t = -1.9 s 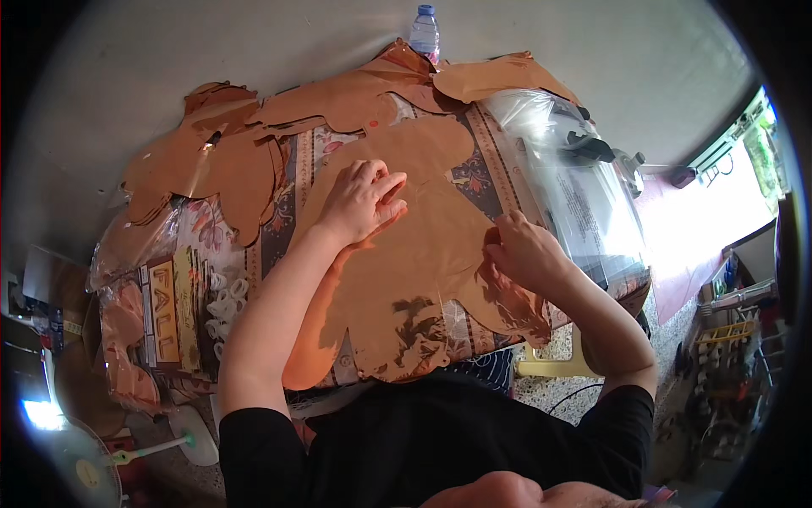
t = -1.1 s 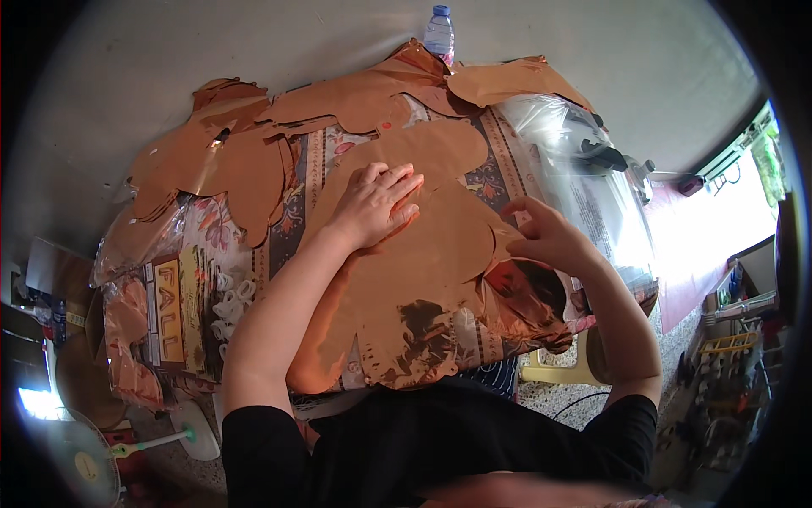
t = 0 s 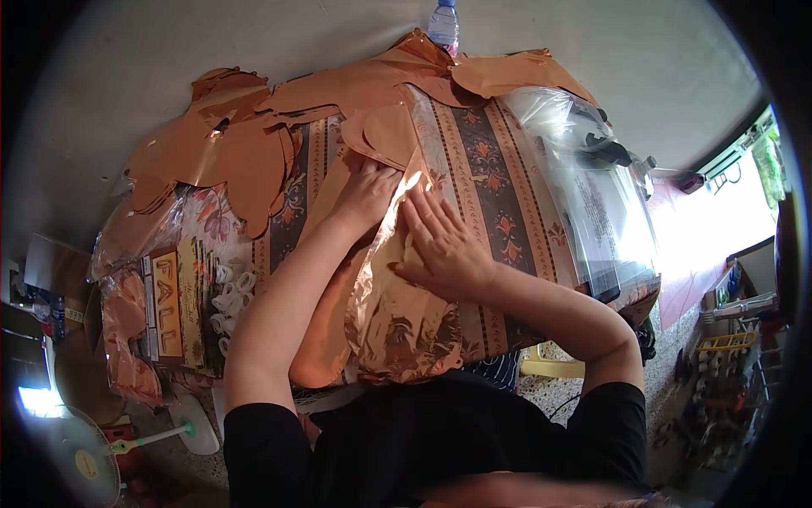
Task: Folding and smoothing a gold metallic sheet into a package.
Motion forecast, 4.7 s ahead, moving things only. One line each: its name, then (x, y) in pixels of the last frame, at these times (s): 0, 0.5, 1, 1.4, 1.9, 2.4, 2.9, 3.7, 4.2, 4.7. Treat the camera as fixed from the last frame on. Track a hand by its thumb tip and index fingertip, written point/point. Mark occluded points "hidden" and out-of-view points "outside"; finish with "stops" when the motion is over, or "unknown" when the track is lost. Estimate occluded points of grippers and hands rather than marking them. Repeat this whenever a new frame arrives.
gold metallic foil sheet: (387, 267) (393, 265) (392, 265) (390, 263) (391, 257) (392, 250) (389, 251) (380, 249) (371, 254) (369, 253)
left hand: (394, 180)/(399, 170) (394, 183)/(403, 170) (393, 184)/(406, 169) (398, 183)/(404, 169) (368, 129)/(379, 116) (405, 155)/(417, 144) (406, 155)/(419, 143) (361, 180)/(359, 174) (306, 333)/(283, 320) (296, 326)/(277, 320)
right hand: (395, 271)/(408, 200) (425, 237)/(431, 183) (411, 253)/(426, 189) (411, 256)/(423, 193) unknown

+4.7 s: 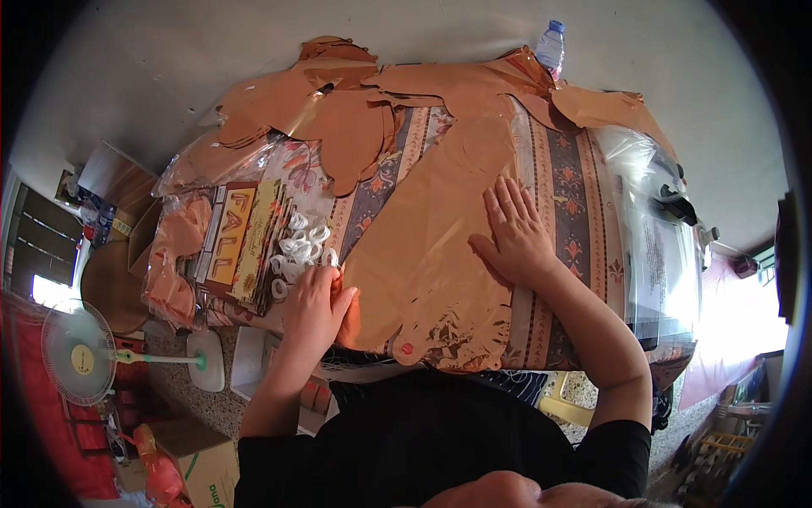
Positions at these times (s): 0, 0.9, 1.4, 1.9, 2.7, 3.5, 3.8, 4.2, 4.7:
gold metallic foil sheet: (441, 241) (442, 240) (446, 241) (456, 240) (458, 241) (473, 243) (464, 246) stops
left hand: (352, 289)/(335, 279) (352, 290)/(332, 284) (353, 296)/(341, 268) (384, 314)/(378, 271) (380, 313)/(366, 271) (441, 338)/(452, 293) (445, 308)/(453, 286) (412, 348)/(399, 313) (404, 324)/(386, 283)

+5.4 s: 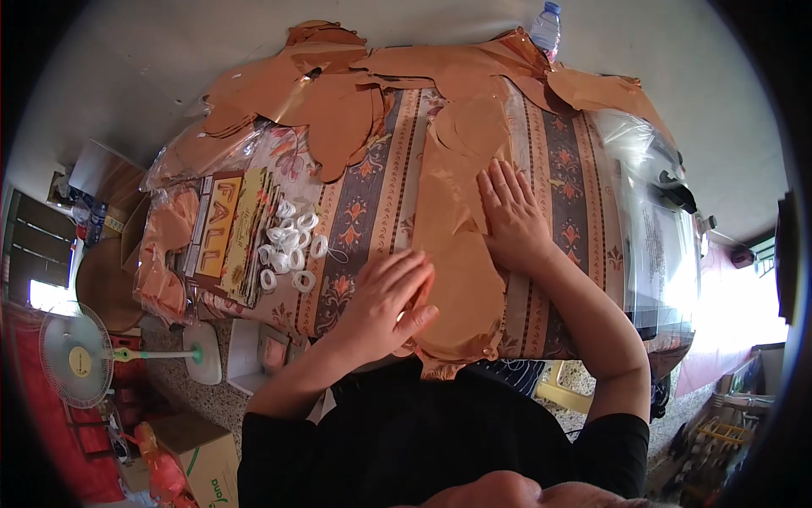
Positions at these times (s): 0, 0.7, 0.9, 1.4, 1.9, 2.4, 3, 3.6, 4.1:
gold metallic foil sheet: (459, 231) (465, 230) (466, 232) (468, 229) (465, 230) (464, 232) (458, 232) (443, 232) (434, 236)
left hand: (434, 308)/(423, 264) (445, 215)/(438, 165) (446, 220)/(439, 165) (451, 228)/(441, 161) (447, 230)/(440, 165) (439, 231)/(435, 168) (444, 341)/(462, 303) (331, 337)/(310, 315) (383, 306)/(365, 293)
right hand: (481, 224)/(486, 168) (481, 231)/(485, 170) (480, 230)/(486, 169) (485, 228)/(490, 164) (477, 235)/(481, 177) (488, 232)/(478, 183) (482, 230)/(478, 180) (461, 242)/(481, 182) unknown

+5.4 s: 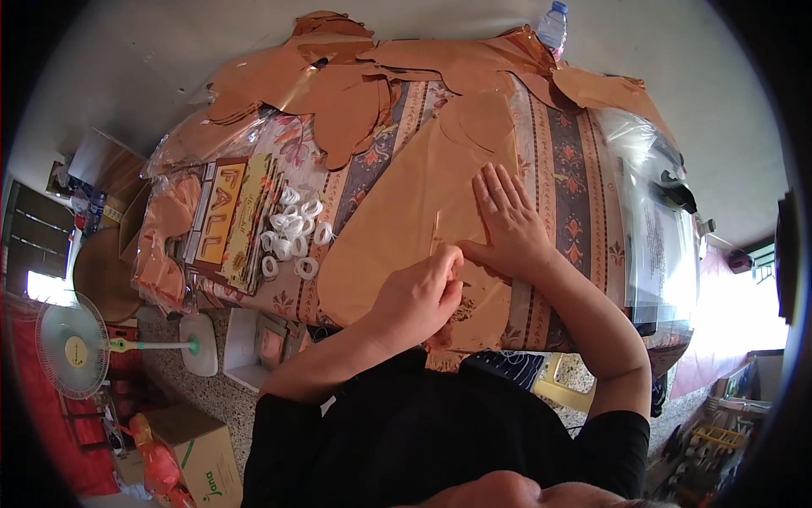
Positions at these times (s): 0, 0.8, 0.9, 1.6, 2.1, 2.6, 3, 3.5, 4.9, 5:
gold metallic foil sheet: (441, 224) (440, 223) (440, 222) (442, 221) (446, 223) (446, 224) (448, 223) (445, 223) (453, 226) (457, 228)
left hand: (457, 284)/(454, 266) (439, 300)/(439, 260) (444, 303)/(443, 260) (435, 283)/(435, 250) (439, 304)/(431, 241) (437, 318)/(431, 240) (436, 317)/(435, 239) (438, 317)/(433, 241) (378, 318)/(367, 313) (411, 323)/(400, 317)

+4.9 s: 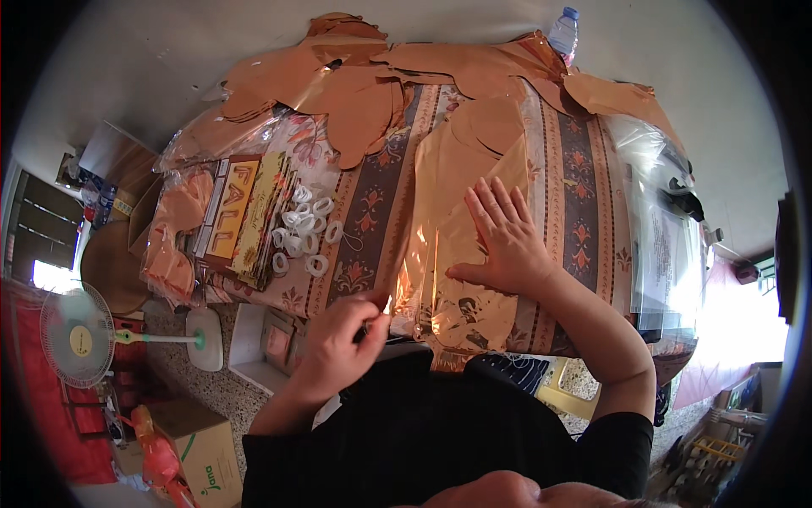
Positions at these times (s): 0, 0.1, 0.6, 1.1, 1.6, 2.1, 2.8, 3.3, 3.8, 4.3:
gold metallic foil sheet: (462, 229) (466, 230) (474, 228) (474, 229) (473, 229) (478, 228) (479, 225) (479, 229) (476, 230) (469, 258)
left hand: (386, 317)/(375, 312) (418, 323)/(407, 316) (489, 323)/(487, 305) (442, 232)/(441, 187) (449, 253)/(455, 189) (446, 253)/(457, 191) (450, 169)/(457, 157) (448, 195)/(454, 177) (416, 328)/(434, 281) (412, 323)/(431, 306)
right hand: (454, 270)/(475, 187) (456, 270)/(475, 188) (499, 239)/(481, 192) (502, 234)/(480, 195) (507, 241)/(479, 190) (500, 220)/(495, 176) (463, 284)/(465, 220) (463, 284)/(465, 220) (465, 289)/(464, 222) (456, 332)/(453, 264)

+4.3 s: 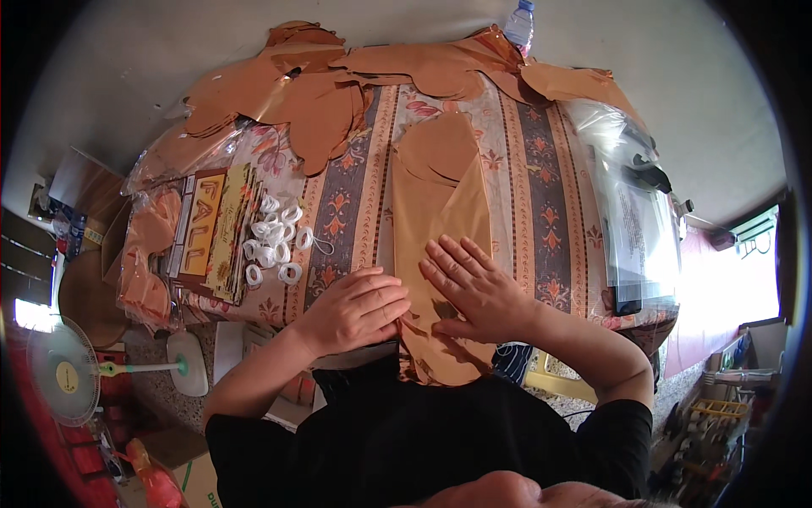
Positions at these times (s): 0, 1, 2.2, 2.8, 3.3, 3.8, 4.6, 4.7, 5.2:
gold metallic foil sheet: (441, 251) (444, 255) (437, 185) stops
left hand: (392, 322)/(409, 302) (403, 271)/(416, 264) (407, 246)/(413, 223) (404, 245)/(413, 222) (401, 244)/(410, 221) (408, 236)/(410, 214) (439, 263)/(454, 220) (440, 270)/(456, 222) unknown
right hand: (436, 326)/(426, 259) (487, 280)/(469, 265) (477, 205)/(485, 220) (499, 203)/(489, 189) (491, 206)/(485, 200) (476, 204)/(482, 191) (477, 208)/(480, 180) (479, 206)/(480, 176) (490, 199)/(484, 171)

